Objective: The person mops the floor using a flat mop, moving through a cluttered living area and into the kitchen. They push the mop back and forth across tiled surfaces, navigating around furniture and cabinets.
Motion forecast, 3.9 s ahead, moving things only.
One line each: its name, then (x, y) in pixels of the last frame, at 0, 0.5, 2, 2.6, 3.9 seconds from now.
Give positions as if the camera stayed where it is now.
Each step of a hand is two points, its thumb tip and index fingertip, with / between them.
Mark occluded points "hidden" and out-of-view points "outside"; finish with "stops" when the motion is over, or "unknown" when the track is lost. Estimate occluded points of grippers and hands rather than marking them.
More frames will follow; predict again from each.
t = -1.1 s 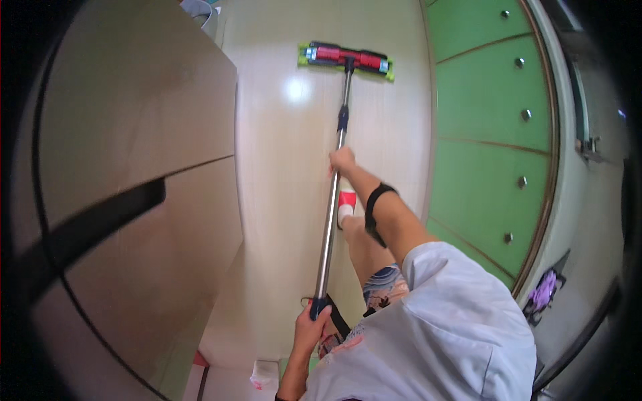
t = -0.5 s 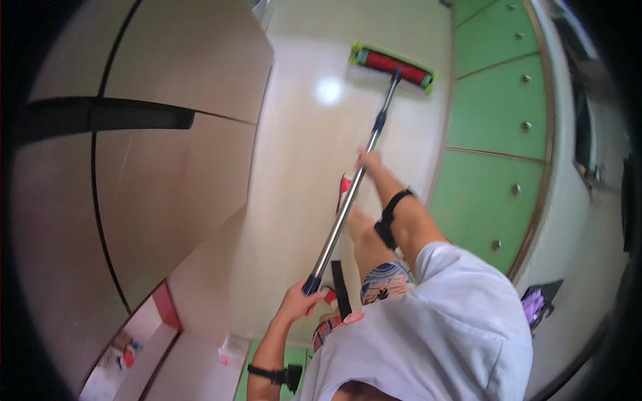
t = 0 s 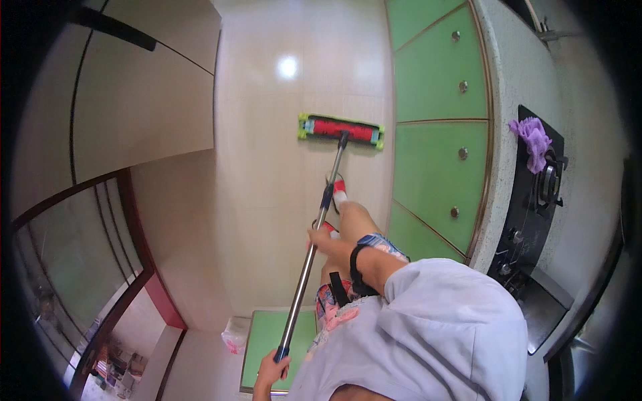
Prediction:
flat mop with red and green head and metal pole: (324, 209) (348, 155) outside outside outside
left hand: (289, 359)/(285, 360) (322, 312)/(321, 315) outside unknown
right hand: (307, 228)/(310, 233) (331, 181)/(334, 182) outside outside outside

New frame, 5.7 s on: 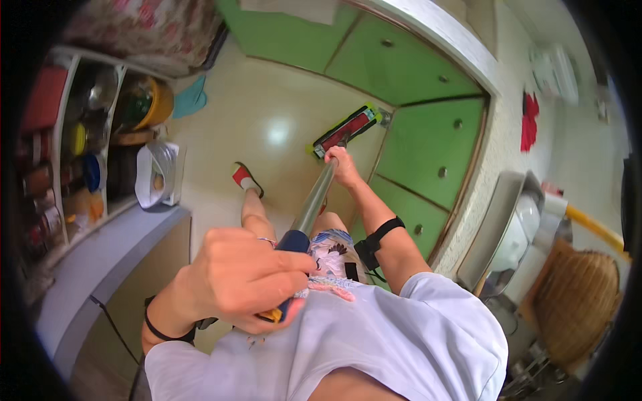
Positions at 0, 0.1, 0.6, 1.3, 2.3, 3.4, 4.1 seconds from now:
flat mop with red and green head and metal pole: (327, 175) (347, 176) (374, 171) (351, 259) (341, 134) (307, 204) (382, 171)
left hand: (286, 288)/(291, 278) (326, 297)/(340, 292) (378, 263)/(391, 257) outside outside/(303, 2) (306, 171)/(290, 170) (589, 190)/(543, 177)
right hand: (327, 160)/(327, 160) (337, 158)/(337, 158) (347, 153)/(348, 155) (323, 211)/(332, 210) (304, 136)/(311, 131) (288, 201)/(291, 200) (340, 132)/(351, 128)

